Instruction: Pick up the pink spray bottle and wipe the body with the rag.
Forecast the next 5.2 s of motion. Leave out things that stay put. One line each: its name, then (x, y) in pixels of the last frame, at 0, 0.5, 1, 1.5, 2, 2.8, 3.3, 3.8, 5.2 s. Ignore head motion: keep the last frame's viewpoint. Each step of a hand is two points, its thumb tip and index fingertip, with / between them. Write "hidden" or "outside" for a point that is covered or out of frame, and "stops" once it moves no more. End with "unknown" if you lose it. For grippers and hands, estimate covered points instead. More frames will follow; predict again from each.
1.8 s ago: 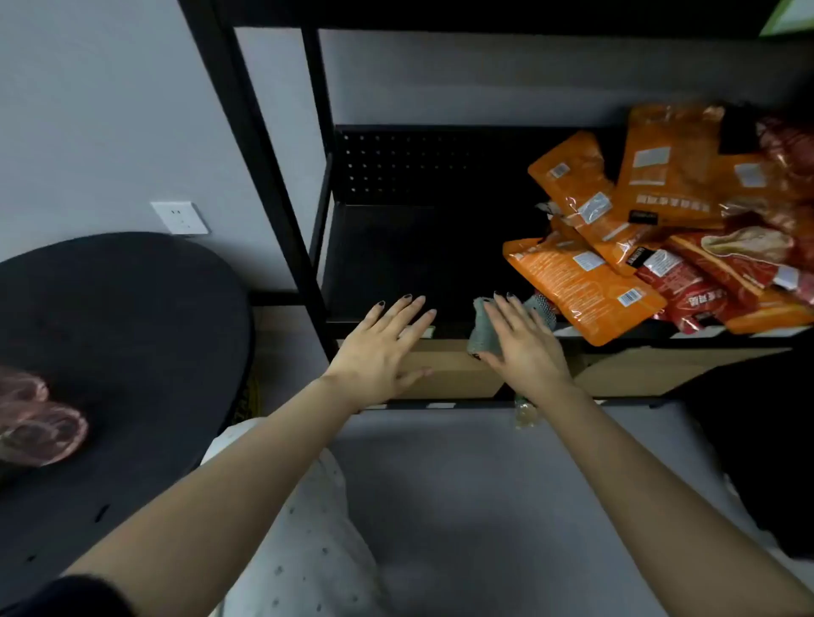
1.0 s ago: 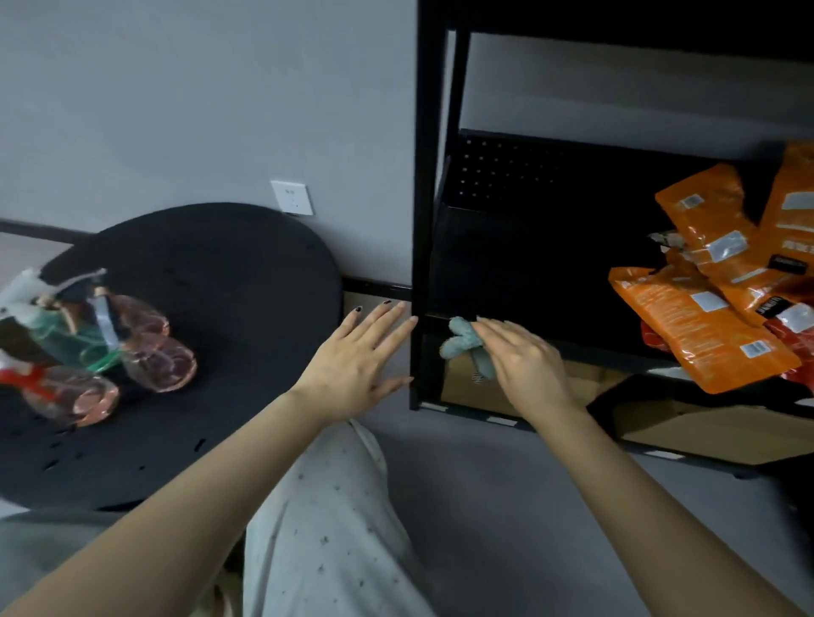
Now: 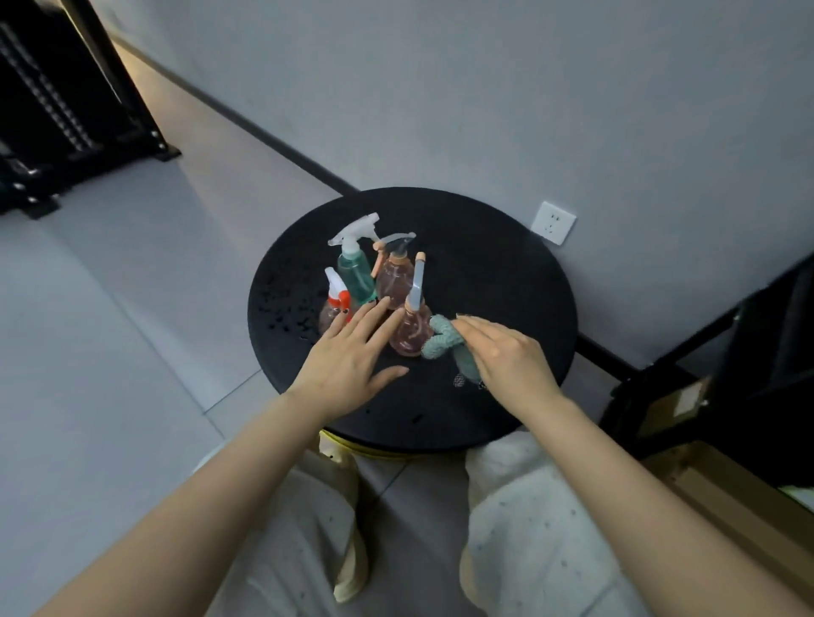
green knitted rag: (452, 345) (467, 323) (489, 316) (469, 287) (414, 295) (422, 305) (419, 339) (419, 329) (437, 316)
pink spray bottle with grey and peach trigger: (411, 324) (417, 324) (414, 313) (419, 327) (417, 336) (423, 353) (416, 341) (418, 351) (429, 359)
left hand: (409, 365)/(400, 307) (428, 309)/(418, 288) (416, 258)/(415, 265) (411, 258)/(417, 271) (407, 258)/(416, 268) (422, 271)/(422, 287) (416, 266)/(415, 282) (419, 275)/(421, 288) (432, 281)/(434, 294)
right hand: (473, 346)/(457, 324) (481, 323)/(472, 306) (506, 305)/(500, 288) (483, 275)/(476, 252) (428, 307)/(416, 279) (437, 318)/(420, 293) (428, 348)/(410, 330) (430, 338)/(414, 318) (444, 326)/(437, 300)

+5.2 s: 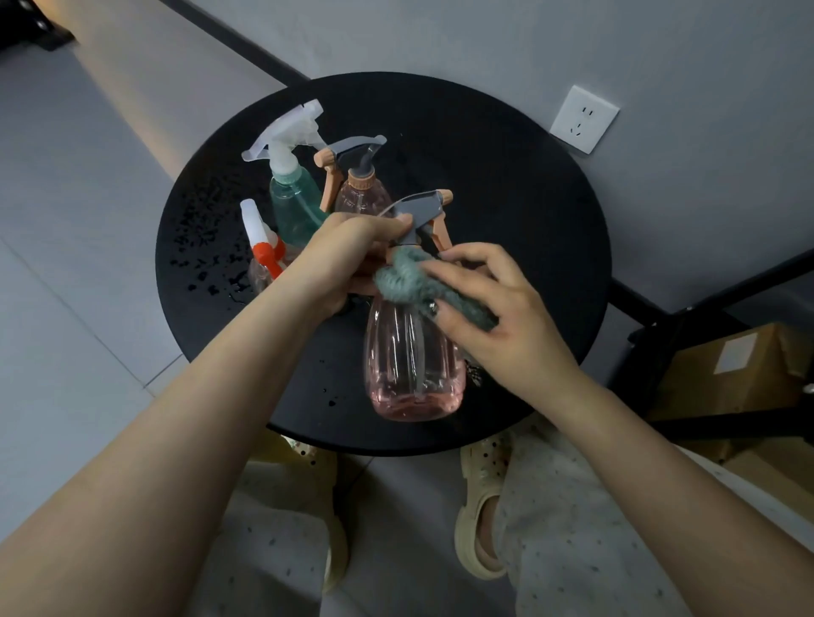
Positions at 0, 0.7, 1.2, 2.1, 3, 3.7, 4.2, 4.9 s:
green knitted rag: (424, 284) (402, 343) (390, 376) (390, 378) (398, 390) (420, 323) (426, 292) (412, 355)
pink spray bottle with grey and peach trigger: (413, 332) (396, 323) (388, 320) (386, 308) (384, 306) (393, 322) (397, 317) (382, 306)
left hand: (413, 220)/(417, 242) (405, 214)/(406, 237) (394, 210)/(394, 227) (385, 198)/(396, 220) (382, 194)/(393, 219) (402, 205)/(421, 232) (403, 201)/(419, 230) (387, 191)/(400, 216)
right hand: (436, 302)/(422, 257) (421, 351)/(397, 327) (410, 390)/(386, 360) (405, 386)/(384, 355) (413, 394)/(386, 369) (433, 335)/(412, 299) (444, 307)/(431, 268) (431, 357)/(408, 331)

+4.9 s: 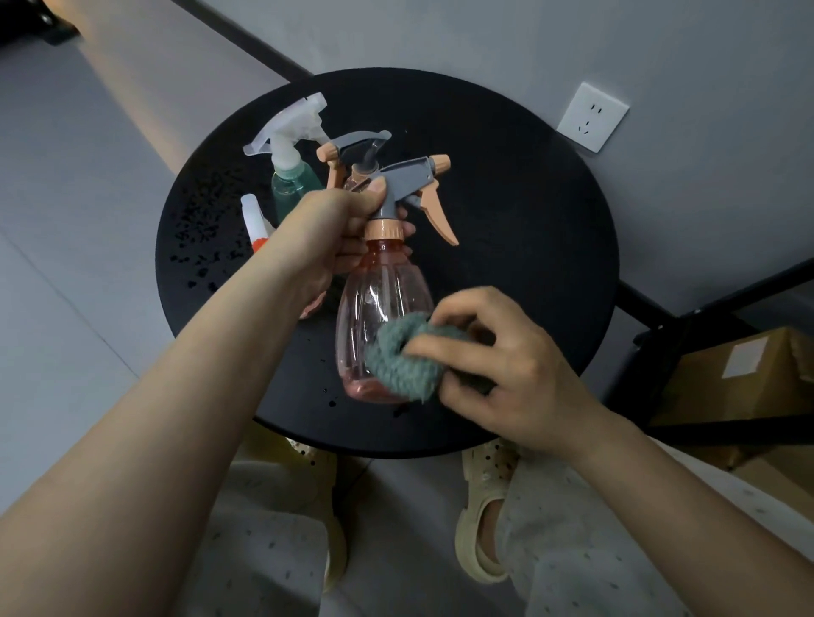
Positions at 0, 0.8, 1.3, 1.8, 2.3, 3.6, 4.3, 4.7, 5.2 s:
green knitted rag: (415, 356) (394, 352) (390, 352) (393, 319) (403, 378) (402, 293) (418, 301) (403, 337) (417, 338)
pink spray bottle with grey and peach trigger: (384, 305) (382, 296) (383, 306) (399, 327) (383, 299) (403, 331) (404, 313) (383, 286) (396, 272)
left hand: (390, 187)/(404, 212) (383, 185)/(401, 205) (393, 193)/(408, 219) (415, 209)/(428, 234) (382, 188)/(395, 206) (419, 214)/(433, 235) (409, 190)/(433, 219) (375, 171)/(407, 194) (417, 185)/(417, 200)
right hand: (434, 358)/(410, 331) (416, 375)/(378, 333) (409, 384)/(369, 339) (428, 333)/(397, 294) (424, 394)/(385, 387) (447, 313)/(411, 271) (460, 316)/(428, 272) (426, 359)/(398, 323) (431, 355)/(392, 338)

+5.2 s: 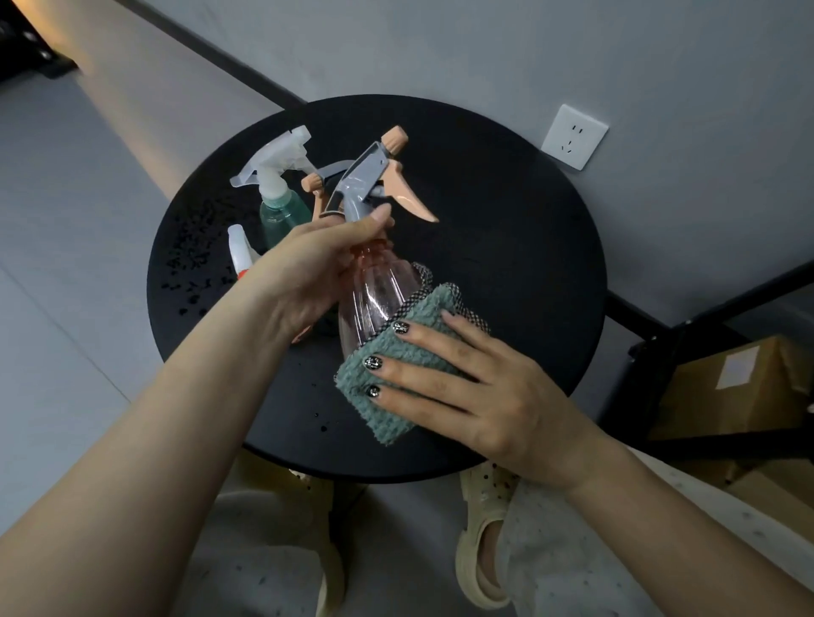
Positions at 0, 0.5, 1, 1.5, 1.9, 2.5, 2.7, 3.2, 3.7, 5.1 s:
green knitted rag: (401, 365) (393, 348) (390, 372) (401, 311) (384, 380) (387, 335) (380, 374) (399, 317) (385, 367) (379, 379)
pink spray bottle with grey and peach trigger: (380, 299) (395, 315) (376, 320) (397, 347) (372, 328) (385, 336) (375, 325) (399, 347) (394, 338) (370, 318)
left hand: (397, 215)/(399, 228) (392, 237)/(392, 249) (376, 241)/(389, 237) (402, 259)/(408, 268) (387, 244)/(389, 256) (395, 247)/(400, 260) (381, 243)/(386, 251) (401, 260)/(406, 271) (396, 259)/(399, 268) (357, 242)/(374, 238)
right hand: (415, 381)/(376, 366) (415, 361)/(388, 326) (407, 391)/(377, 375) (435, 329)/(413, 284) (389, 423)/(362, 407) (406, 355)/(381, 323) (391, 403)/(362, 388) (418, 341)/(392, 301) (399, 381)/(372, 360) (389, 412)/(360, 399)

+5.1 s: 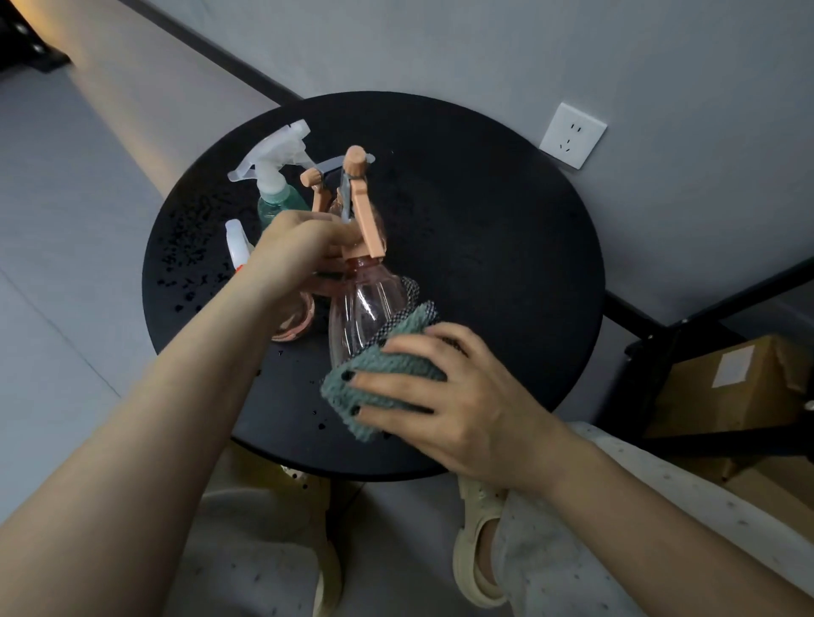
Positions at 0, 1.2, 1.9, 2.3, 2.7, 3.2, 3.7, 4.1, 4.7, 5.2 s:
green knitted rag: (379, 375) (395, 314) (386, 319) (383, 366) (390, 312) (389, 368) (390, 322) (386, 347) (394, 363) (415, 288)
pink spray bottle with grey and peach trigger: (370, 314) (399, 346) (398, 343) (378, 317) (399, 347) (375, 312) (384, 320) (382, 320) (376, 309) (387, 307)
left hand: (357, 238)/(374, 234) (395, 263)/(405, 272) (392, 261)/(403, 268) (372, 241)/(390, 237) (396, 260)/(414, 278) (366, 229)/(378, 235) (374, 235)/(387, 247) (385, 229)/(388, 247) (370, 211)/(379, 228) (377, 207)/(382, 226)
right hand: (389, 408)/(360, 395) (416, 336)/(395, 298) (423, 343)/(393, 296) (399, 396)/(365, 379) (425, 334)/(401, 287) (410, 395)/(372, 380) (426, 348)/(402, 302) (420, 362)/(386, 329) (417, 383)/(383, 368) (399, 397)/(416, 269)

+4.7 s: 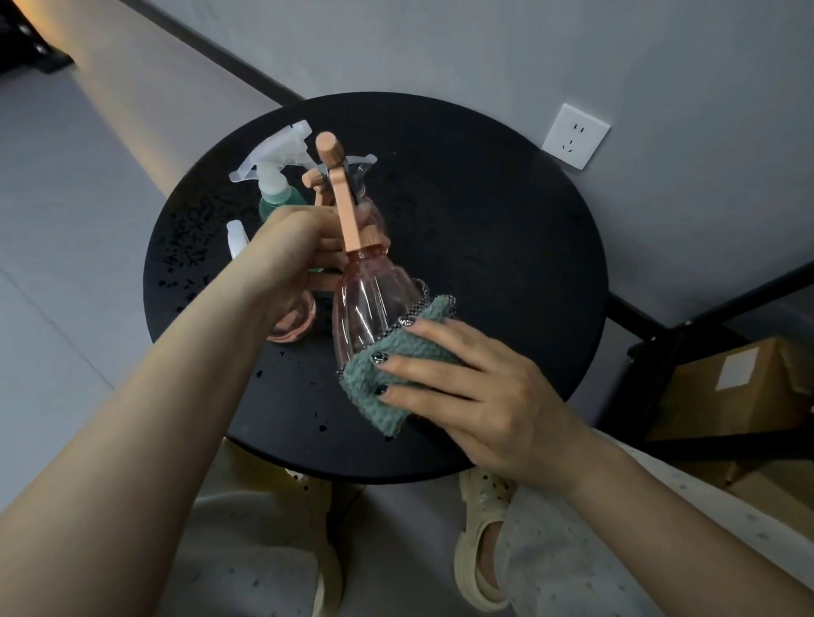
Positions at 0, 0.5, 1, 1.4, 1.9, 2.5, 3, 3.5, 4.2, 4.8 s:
green knitted rag: (396, 365) (417, 290) (413, 337) (404, 346) (405, 303) (417, 289) (390, 377) (402, 325) (407, 301) (415, 298)
pink spray bottle with grey and peach trigger: (378, 310) (388, 309) (398, 287) (394, 295) (396, 316) (406, 333) (388, 313) (398, 326) (395, 328) (407, 332)
left hand: (372, 212)/(381, 229) (379, 209)/(384, 228) (390, 180)/(401, 201) (404, 220)/(401, 224) (416, 247)/(414, 240) (406, 266)/(420, 255) (409, 238)/(405, 240) (432, 255)/(419, 251) (421, 250)/(416, 253) (430, 253)/(424, 255)
right hand: (419, 386)/(385, 370) (401, 400)/(418, 270) (419, 358)/(402, 326) (414, 362)/(389, 333) (433, 333)/(419, 279) (445, 313)/(434, 261) (397, 398)/(371, 383) (422, 347)/(396, 310) (436, 331)/(416, 274) (440, 320)/(420, 271)

